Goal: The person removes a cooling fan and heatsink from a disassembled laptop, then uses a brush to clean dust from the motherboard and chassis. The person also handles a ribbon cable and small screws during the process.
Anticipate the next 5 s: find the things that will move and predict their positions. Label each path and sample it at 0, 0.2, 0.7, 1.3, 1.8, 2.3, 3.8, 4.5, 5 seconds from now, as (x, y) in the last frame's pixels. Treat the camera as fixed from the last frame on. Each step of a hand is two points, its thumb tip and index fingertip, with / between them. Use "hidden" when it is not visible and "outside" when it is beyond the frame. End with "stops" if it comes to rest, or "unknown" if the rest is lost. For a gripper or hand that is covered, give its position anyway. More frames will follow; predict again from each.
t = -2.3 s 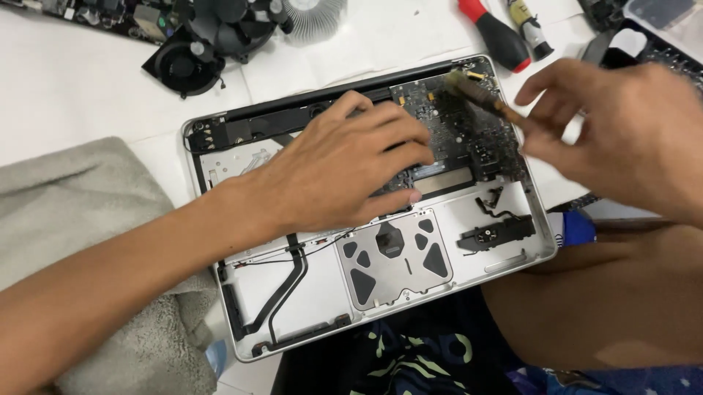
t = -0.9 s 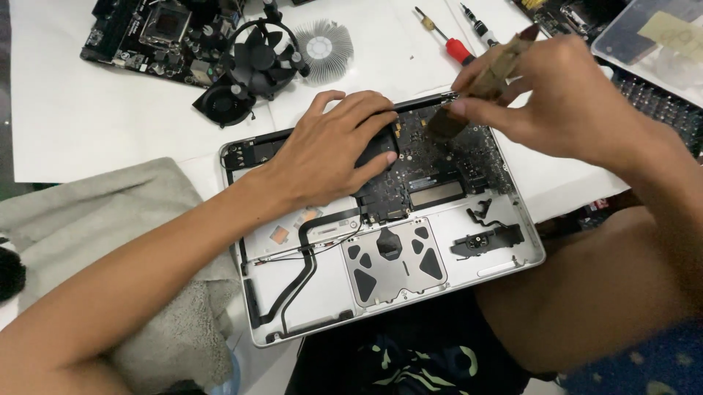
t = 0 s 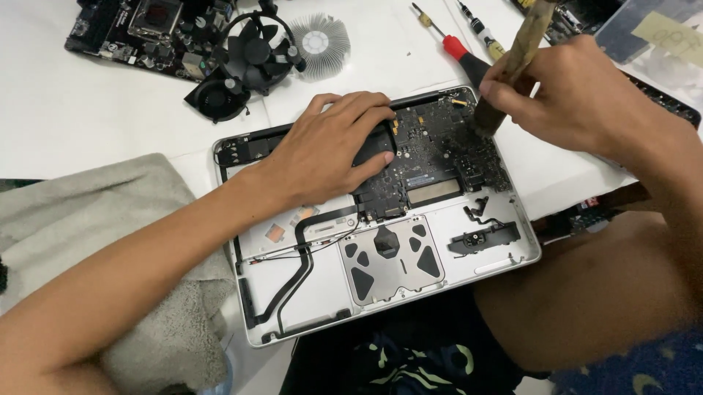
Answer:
wooden-handled paintbrush: (514, 60) (514, 63) (514, 65) (556, 128) (561, 137) (556, 140) (512, 106) (492, 82) (433, 65)
left hand: (393, 157)/(393, 115) (391, 157)/(392, 116) (391, 158)/(392, 118) (394, 159)/(394, 119) (391, 160)/(394, 116) (397, 162)/(398, 111) (398, 166)/(408, 127) (411, 183)/(410, 163) (446, 271)/(433, 198)
right hand: (489, 86)/(491, 92) (488, 89)/(498, 103) (483, 83)/(483, 80) (513, 153)/(509, 144) (518, 159)/(515, 152) (507, 166)/(507, 153) (472, 144)/(465, 123) (446, 101)/(449, 99) (400, 97)/(403, 99)

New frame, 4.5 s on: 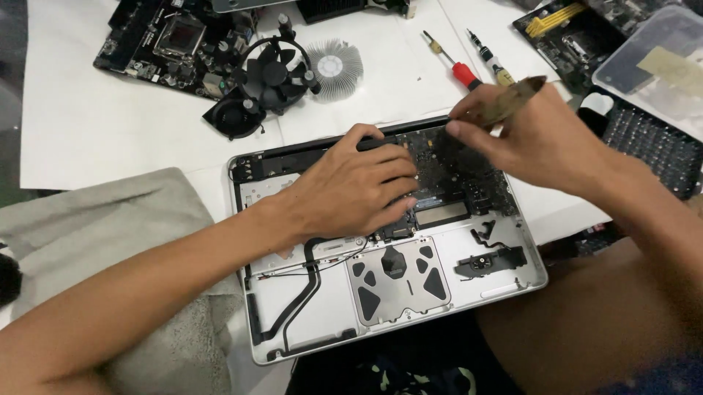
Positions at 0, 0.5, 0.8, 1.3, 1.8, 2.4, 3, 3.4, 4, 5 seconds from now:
wooden-handled paintbrush: (497, 113) (430, 97) (427, 81) (449, 95) (453, 96) (511, 146) (579, 156) (584, 136) (539, 163) (523, 159)
open silver laptop chassis: (386, 237) (375, 238) (378, 236) (371, 238) (378, 239) (376, 239) (383, 235) (386, 233) (383, 233) (375, 237)
left hand: (417, 208)/(416, 187) (449, 296)/(438, 222) (441, 286)/(442, 225) (432, 202)/(411, 209) (371, 159)/(400, 132) (394, 165)/(397, 136) (417, 221)/(407, 136) stops
right hand: (452, 130)/(455, 127) (407, 125)/(410, 126) (404, 109)/(411, 114) (422, 128)/(424, 116) (429, 122)/(432, 111) (476, 163)/(470, 154) (525, 187)/(527, 188) (550, 155)/(587, 173) (525, 164)/(520, 142) (512, 240)/(498, 228)

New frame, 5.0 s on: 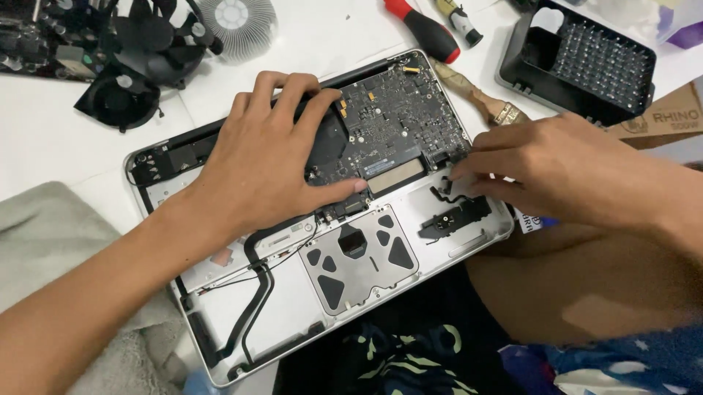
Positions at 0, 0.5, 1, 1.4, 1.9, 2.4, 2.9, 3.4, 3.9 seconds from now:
small black cable connector: (447, 184) (444, 182) (445, 181) (449, 184) (405, 214) (412, 204) (411, 197) (401, 186) (398, 183)
left hand: (364, 186)/(333, 90) (363, 183)/(332, 90) (376, 206)/(381, 156) (388, 247)/(402, 203) (405, 237)/(393, 208) (403, 224)/(393, 204) (402, 219)/(392, 193) (394, 203)/(388, 187) (391, 210)/(384, 180)
right hand: (471, 191)/(456, 179) (473, 172)/(440, 176) (484, 170)/(449, 175) (465, 187)/(453, 179) (417, 227)/(418, 209) (423, 223)/(418, 192) (416, 202)/(417, 186) (412, 198)/(408, 182) (411, 187)/(405, 177)

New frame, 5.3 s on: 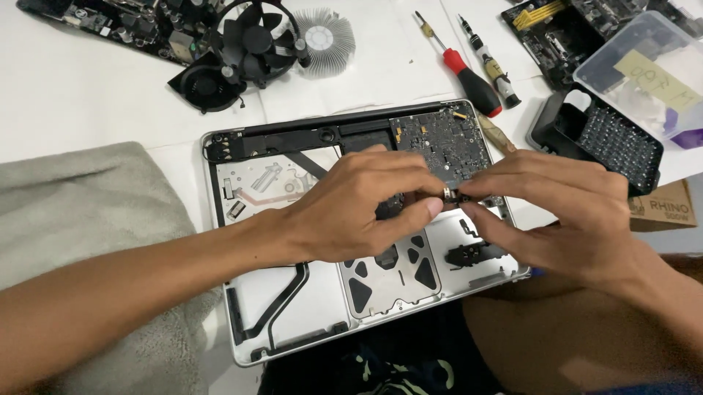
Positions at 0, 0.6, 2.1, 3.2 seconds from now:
small black cable connector: (453, 195) (460, 204) (429, 142) (419, 125)
black and silver precision screwdriver: (490, 63) (490, 63) (491, 54) (480, 124)
left hand: (436, 207)/(447, 204) (442, 209)/(453, 202) (422, 162)/(432, 141) (415, 142)/(417, 130)
right hand: (457, 208)/(463, 190) (460, 213)/(474, 206) (493, 69)/(502, 71) (582, 130)/(534, 116)

